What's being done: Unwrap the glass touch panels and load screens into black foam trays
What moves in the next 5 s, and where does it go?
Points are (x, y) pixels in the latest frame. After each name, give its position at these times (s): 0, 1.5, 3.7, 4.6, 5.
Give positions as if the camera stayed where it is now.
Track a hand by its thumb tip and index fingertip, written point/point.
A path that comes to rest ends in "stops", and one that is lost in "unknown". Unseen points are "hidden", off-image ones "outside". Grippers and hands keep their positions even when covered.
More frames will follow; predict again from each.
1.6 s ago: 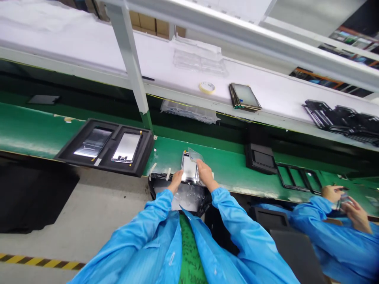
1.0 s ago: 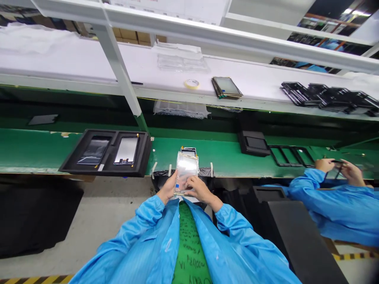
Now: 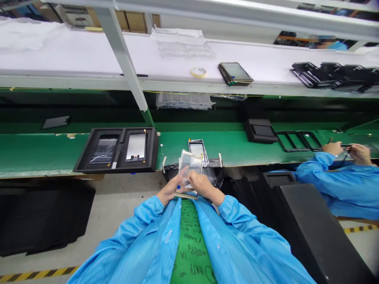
gold-edged glass touch panel: (189, 174) (194, 189) (189, 162) (238, 68) (235, 70)
left hand: (183, 175)/(189, 167) (190, 187)/(190, 185) (183, 156)/(183, 161) (197, 170)/(195, 171) (198, 167)/(195, 168)
right hand: (189, 179)/(189, 181) (212, 169)/(210, 172) (202, 165)/(199, 169) (250, 66)/(251, 68) (242, 83)/(242, 79)

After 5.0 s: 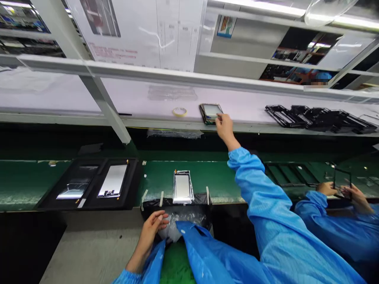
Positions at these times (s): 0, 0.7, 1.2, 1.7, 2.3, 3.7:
gold-edged glass touch panel: (182, 186) (182, 188) (170, 191) (164, 211) (148, 206) (145, 233)
clear protective film: hidden hidden hidden hidden (145, 206) (198, 175)
left hand: (164, 214)/(165, 213) (153, 229)/(154, 228) (158, 198)/(167, 201) (156, 211)/(167, 207) (141, 214)/(147, 206) (134, 234)/(147, 223)
right hand: (215, 124)/(215, 120) (181, 203)/(180, 198) (171, 204)/(169, 198) (157, 237)/(158, 230) (156, 221)/(165, 211) (209, 179)/(212, 179)

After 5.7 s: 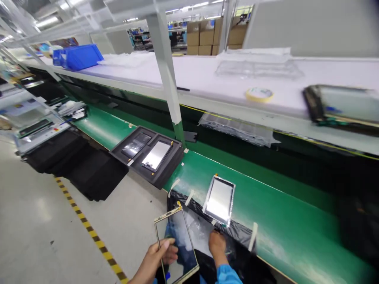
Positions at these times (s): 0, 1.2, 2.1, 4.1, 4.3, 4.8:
gold-edged glass touch panel: (176, 246) (354, 101) hidden (342, 95) stops
silver-backed display screen: (189, 136) (189, 136) hidden (134, 140) (132, 139) (125, 135)
left hand: (167, 240)/(173, 243) (183, 270)/(187, 261) (132, 160)/(140, 167) unknown

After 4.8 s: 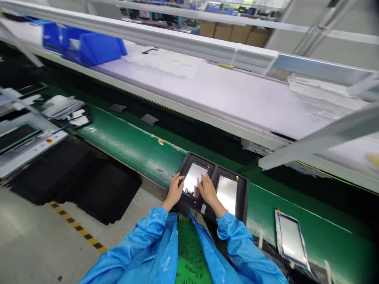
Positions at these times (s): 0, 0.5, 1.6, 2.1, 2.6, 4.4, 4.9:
silver-backed display screen: (194, 179) hidden hidden (183, 172) hidden hidden hidden
silver-backed display screen: (149, 119) (149, 119) (152, 111) (190, 178) (229, 199) hidden hidden
silver-backed display screen: (117, 107) (117, 107) (123, 100) (145, 162) (195, 181) hidden hidden
empty black foam tray: (111, 189) (111, 189) hidden hidden hidden (109, 188) (123, 191)
left hand: (181, 183)/(183, 178) (127, 143)/(129, 141) (123, 105)/(127, 104) (146, 149)/(148, 147) (195, 168)/(193, 163) (98, 196)/(102, 196) unknown
right hand: (200, 183)/(201, 175) (162, 136)/(161, 130) (160, 119)/(159, 118) (197, 190)/(206, 185) (235, 201)/(242, 197) unknown

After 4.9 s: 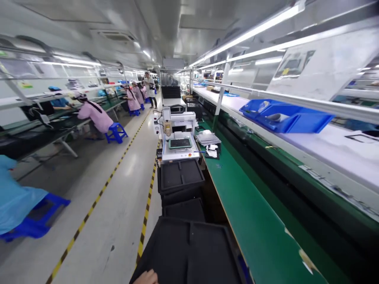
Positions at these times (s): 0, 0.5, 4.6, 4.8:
empty black foam tray: (200, 255) outside hidden hidden

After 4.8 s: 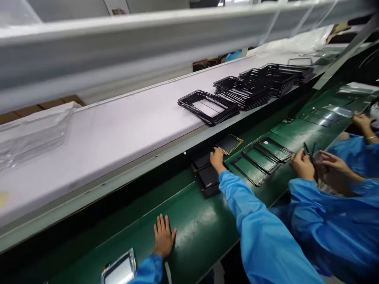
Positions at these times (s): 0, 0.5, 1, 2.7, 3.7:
stack of wrapped touch panels: (120, 271) (120, 271) (120, 271) (137, 274) (130, 270)
left hand: (172, 228)/(166, 215) outside outside outside unknown
right hand: (211, 154)/(212, 149) outside outside outside/(132, 281) outside

